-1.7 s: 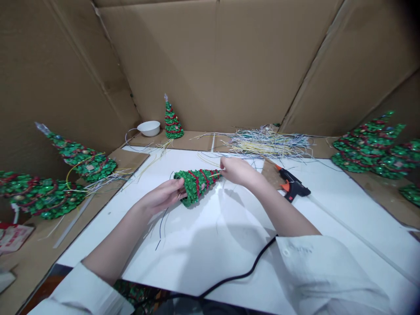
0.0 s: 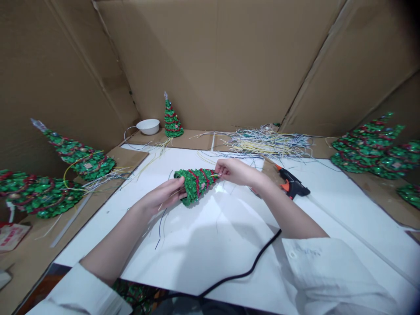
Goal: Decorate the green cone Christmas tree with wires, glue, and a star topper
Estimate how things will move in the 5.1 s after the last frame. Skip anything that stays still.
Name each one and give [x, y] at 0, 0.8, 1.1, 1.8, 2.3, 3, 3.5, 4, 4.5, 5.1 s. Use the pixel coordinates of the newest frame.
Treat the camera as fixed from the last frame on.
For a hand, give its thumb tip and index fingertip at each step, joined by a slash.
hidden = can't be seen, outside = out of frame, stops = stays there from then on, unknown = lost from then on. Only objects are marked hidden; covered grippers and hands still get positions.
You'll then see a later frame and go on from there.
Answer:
black and orange hot glue gun: [293, 184] [293, 184] [293, 184] [291, 183] [317, 170] [251, 180] [239, 185] stops
left hand: [187, 177]/[198, 181] [187, 177]/[200, 180] [187, 176]/[200, 179] [192, 184]/[192, 188] [196, 187]/[194, 185] [194, 185]/[196, 184] stops
right hand: [224, 176]/[216, 175] [218, 174]/[217, 179] [217, 174]/[214, 176] [278, 193]/[278, 196] [303, 188]/[320, 186] [243, 195]/[239, 192] [234, 195]/[235, 195] [232, 195]/[231, 191] [233, 195]/[233, 194] [234, 195]/[234, 198]

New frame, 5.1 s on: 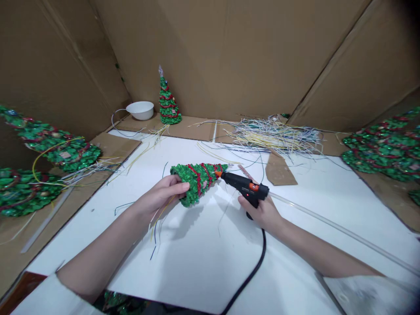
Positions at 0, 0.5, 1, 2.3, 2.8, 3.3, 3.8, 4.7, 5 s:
black and orange hot glue gun: [248, 188] [264, 181] hidden [252, 185] [321, 188] [330, 188] [325, 187] [308, 193] [308, 193]
left hand: [195, 184]/[198, 180] [195, 185]/[198, 180] [194, 185]/[198, 180] [195, 185]/[198, 179] [188, 184]/[190, 186] [186, 195]/[192, 187] [193, 195]/[195, 188] [182, 172]/[181, 173] [171, 163]/[170, 168]
right hand: [239, 196]/[238, 197] [252, 188]/[254, 201] unknown

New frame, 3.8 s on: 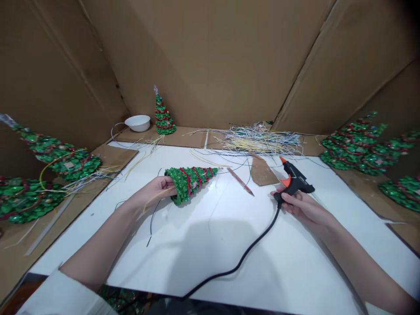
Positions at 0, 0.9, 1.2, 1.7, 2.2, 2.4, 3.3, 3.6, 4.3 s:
green cone Christmas tree with red garland: [188, 182] [187, 183] [182, 182] [177, 183] stops
black and orange hot glue gun: [295, 181] [283, 186] stops
left hand: [184, 194]/[186, 188] [175, 175]/[173, 176] [165, 168]/[164, 173] [164, 170]/[161, 172] [161, 171]/[158, 176] [161, 171]/[158, 176] [170, 173]/[172, 175] [167, 176]/[169, 180] [173, 183]/[176, 184]
right hand: [280, 194]/[278, 191] [256, 194]/[262, 196] [206, 193]/[204, 178] [196, 188]/[198, 182] [195, 198]/[196, 184] stops

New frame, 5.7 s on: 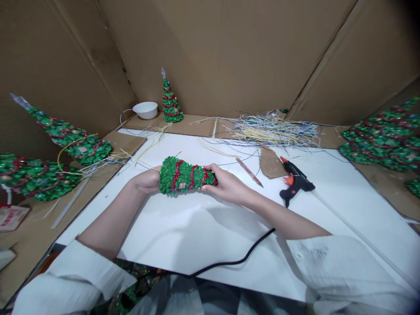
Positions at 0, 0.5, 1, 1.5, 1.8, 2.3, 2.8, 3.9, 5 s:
green cone Christmas tree with red garland: [183, 177] [188, 178] [192, 180] [196, 180] stops
long reddish metal tweezers: [249, 172] [249, 172] [249, 172] [245, 166] [250, 161] [248, 173] [248, 177] [247, 186] [243, 196]
left hand: [179, 185]/[188, 177] [174, 178]/[184, 173] [175, 189]/[199, 177] [184, 194]/[201, 181] [193, 196]/[197, 186] [199, 196]/[203, 180] [197, 191]/[197, 179] [202, 185]/[194, 178] [201, 186]/[196, 179]
right hand: [202, 188]/[203, 171] [209, 185]/[207, 172] [212, 187]/[208, 173] [243, 168]/[247, 164] [249, 164]/[249, 165] [242, 173]/[243, 172] [243, 175]/[246, 176] [241, 188]/[243, 188] [236, 197]/[236, 198]

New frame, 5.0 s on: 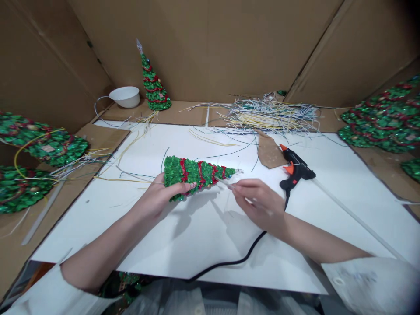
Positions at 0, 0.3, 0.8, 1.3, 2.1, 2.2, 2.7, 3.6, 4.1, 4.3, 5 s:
green cone Christmas tree with red garland: [191, 176] [191, 175] [191, 175] [192, 174] [199, 180] [198, 180] [196, 178] [197, 179] [194, 179] stops
long reddish metal tweezers: [244, 195] [247, 177] [243, 176] [242, 198] [243, 223] [239, 224] [248, 204] [238, 219] [261, 189] [257, 193] [256, 191]
left hand: [195, 184]/[190, 176] [196, 184]/[192, 176] [195, 184]/[193, 177] [195, 186]/[189, 180] [199, 194]/[194, 185] [199, 194]/[194, 185] [201, 189]/[196, 183] [201, 190]/[198, 183] [199, 183]/[197, 179] stops
right hand: [235, 195]/[235, 197] [239, 176]/[245, 179] [239, 172]/[245, 175] [232, 199]/[235, 199] [223, 193]/[226, 207] [222, 195]/[223, 208] [224, 183]/[224, 200] [222, 191]/[223, 204] [231, 176]/[233, 191] [229, 184]/[226, 185] [229, 190]/[229, 191]

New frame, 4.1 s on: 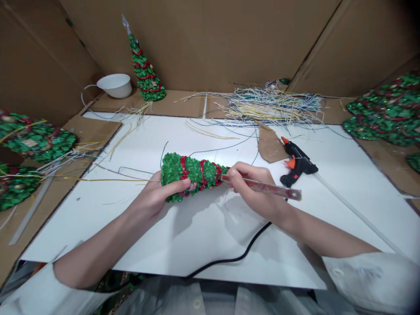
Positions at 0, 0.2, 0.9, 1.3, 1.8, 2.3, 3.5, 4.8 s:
long reddish metal tweezers: [261, 186] [257, 191] [256, 188] [256, 188] [254, 186] [253, 186] [248, 190] [253, 200]
right hand: [229, 172]/[230, 188] [227, 181]/[223, 181] [227, 187]/[226, 188] [226, 186]/[226, 187] [226, 187]/[227, 187] [227, 187]/[228, 188] [223, 192]/[225, 194] [227, 190]/[225, 195]

